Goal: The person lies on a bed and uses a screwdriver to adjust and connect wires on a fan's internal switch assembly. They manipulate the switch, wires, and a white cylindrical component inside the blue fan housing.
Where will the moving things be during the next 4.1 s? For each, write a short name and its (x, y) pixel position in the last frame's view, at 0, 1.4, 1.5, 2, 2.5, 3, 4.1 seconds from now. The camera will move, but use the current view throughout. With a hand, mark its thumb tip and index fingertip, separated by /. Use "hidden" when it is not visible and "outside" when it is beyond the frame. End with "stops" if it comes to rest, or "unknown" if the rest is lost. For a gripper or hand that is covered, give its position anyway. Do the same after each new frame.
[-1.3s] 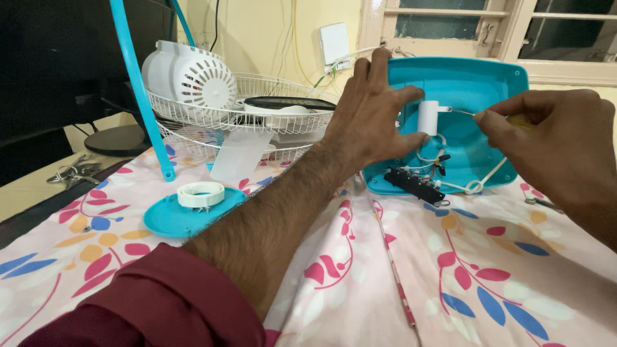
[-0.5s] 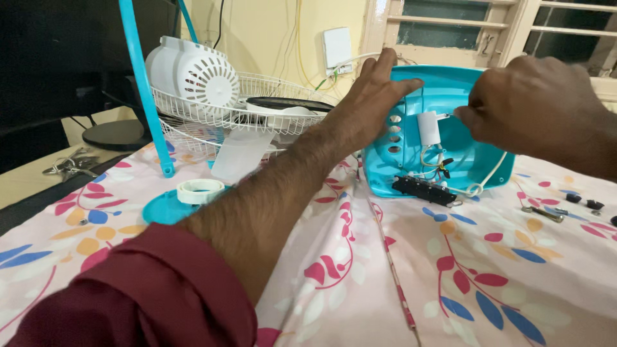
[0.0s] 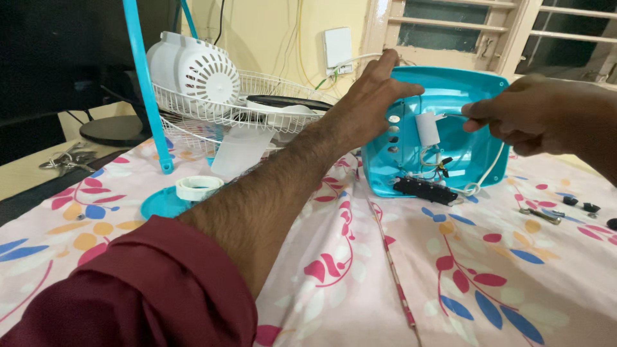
yellow-handled screwdriver: (457, 117) (469, 110) (474, 111) (501, 113) (465, 112) (472, 114) (439, 162)
black push-button switch assembly with wires: (425, 191) (425, 191) (425, 191) (425, 191) (425, 191) (425, 191) (402, 184)
white cylindrical capacitor: (427, 129) (427, 129) (427, 129) (427, 129) (413, 125) (418, 122) (412, 122)
left hand: (379, 115)/(421, 87) (383, 102)/(410, 67) (382, 104)/(408, 68) (374, 83)/(380, 59) (370, 82)/(375, 60) (372, 89)/(373, 66) (372, 93)/(360, 67)
right hand: (465, 107)/(474, 133) (473, 102)/(492, 114) (470, 98)/(492, 118) (453, 137)/(481, 148) (418, 144)/(456, 135) (425, 148)/(465, 137) (415, 203)/(419, 181)

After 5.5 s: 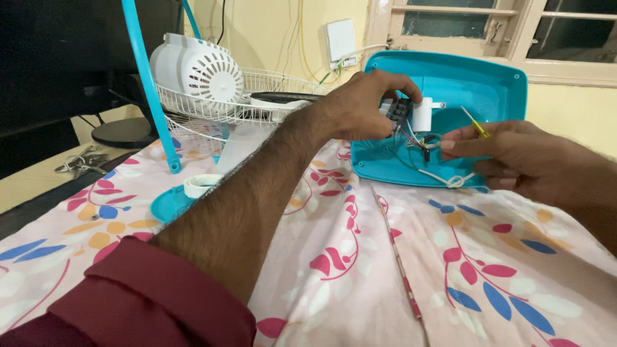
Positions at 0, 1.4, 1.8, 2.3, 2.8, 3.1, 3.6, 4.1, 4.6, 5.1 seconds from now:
yellow-handled screwdriver: (478, 127) (458, 143) (396, 162) (399, 166) (432, 136) (472, 108) (478, 100) (485, 97) (457, 107) (479, 100)
black push-button switch assembly with wires: (397, 113) (387, 113) (388, 110) (387, 115) (384, 112) (390, 111) (387, 123) (389, 123) (383, 124) (403, 99)
left hand: (386, 133)/(417, 99) (367, 130)/(401, 95) (376, 136)/(403, 88) (372, 142)/(392, 95) (385, 136)/(403, 101) (408, 102)/(384, 107) (405, 87)/(383, 129) (406, 88)/(383, 129) (410, 83)/(360, 137) (419, 115)/(397, 116)
right hand: (450, 144)/(450, 147) (415, 153)/(450, 162) (380, 173)/(389, 153) (382, 184)/(393, 170) (404, 154)/(402, 151) (428, 130)/(427, 136) (431, 115)/(426, 121) (431, 116)/(428, 119) (431, 134)/(423, 128) (433, 128)/(438, 117)

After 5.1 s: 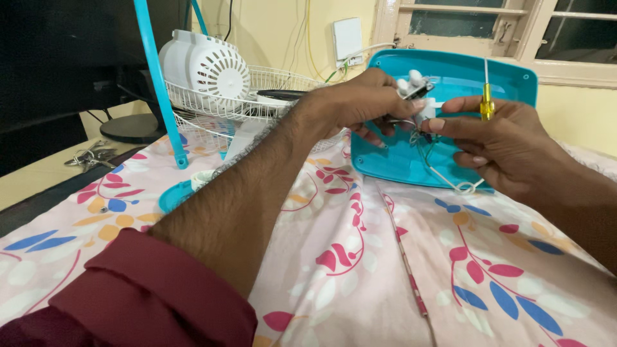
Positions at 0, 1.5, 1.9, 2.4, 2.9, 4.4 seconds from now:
yellow-handled screwdriver: (487, 94) (462, 106) (458, 106) (467, 99) (468, 100) (476, 100)
left hand: (425, 109)/(403, 111) (426, 123)/(415, 94) (431, 125)/(422, 95) (433, 121)/(426, 104) (437, 118)/(424, 99) (435, 120)/(426, 95)
right hand: (439, 123)/(445, 112) (427, 137)/(431, 132) (428, 135)/(430, 135) (434, 131)/(434, 128) (443, 116)/(438, 118) (445, 119)/(447, 108)

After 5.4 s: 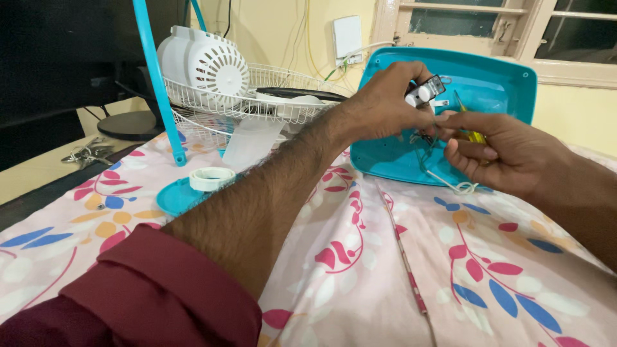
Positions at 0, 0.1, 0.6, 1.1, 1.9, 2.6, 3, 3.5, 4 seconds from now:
yellow-handled screwdriver: (469, 123) (468, 121) (476, 101) (478, 104) (479, 108) (479, 101) (469, 97) (472, 99) (477, 94)
black push-button switch assembly with wires: (425, 93) (424, 93) (426, 94) (424, 92) (433, 99) (407, 93) (403, 94) (413, 89) (413, 93)
left hand: (434, 121)/(427, 99) (432, 122)/(425, 101) (434, 123)/(424, 101) (433, 124)/(423, 98) (439, 125)/(431, 98) (436, 96)/(416, 106) (433, 86)/(418, 106) (434, 110)/(424, 112) (432, 109)/(409, 124)
right hand: (450, 122)/(446, 128) (449, 121)/(447, 125) (452, 116)/(444, 127) (451, 122)/(450, 127) (453, 122)/(461, 128) (447, 116)/(439, 113) (441, 110)/(433, 112) (445, 116)/(440, 104) (442, 120)/(440, 100)

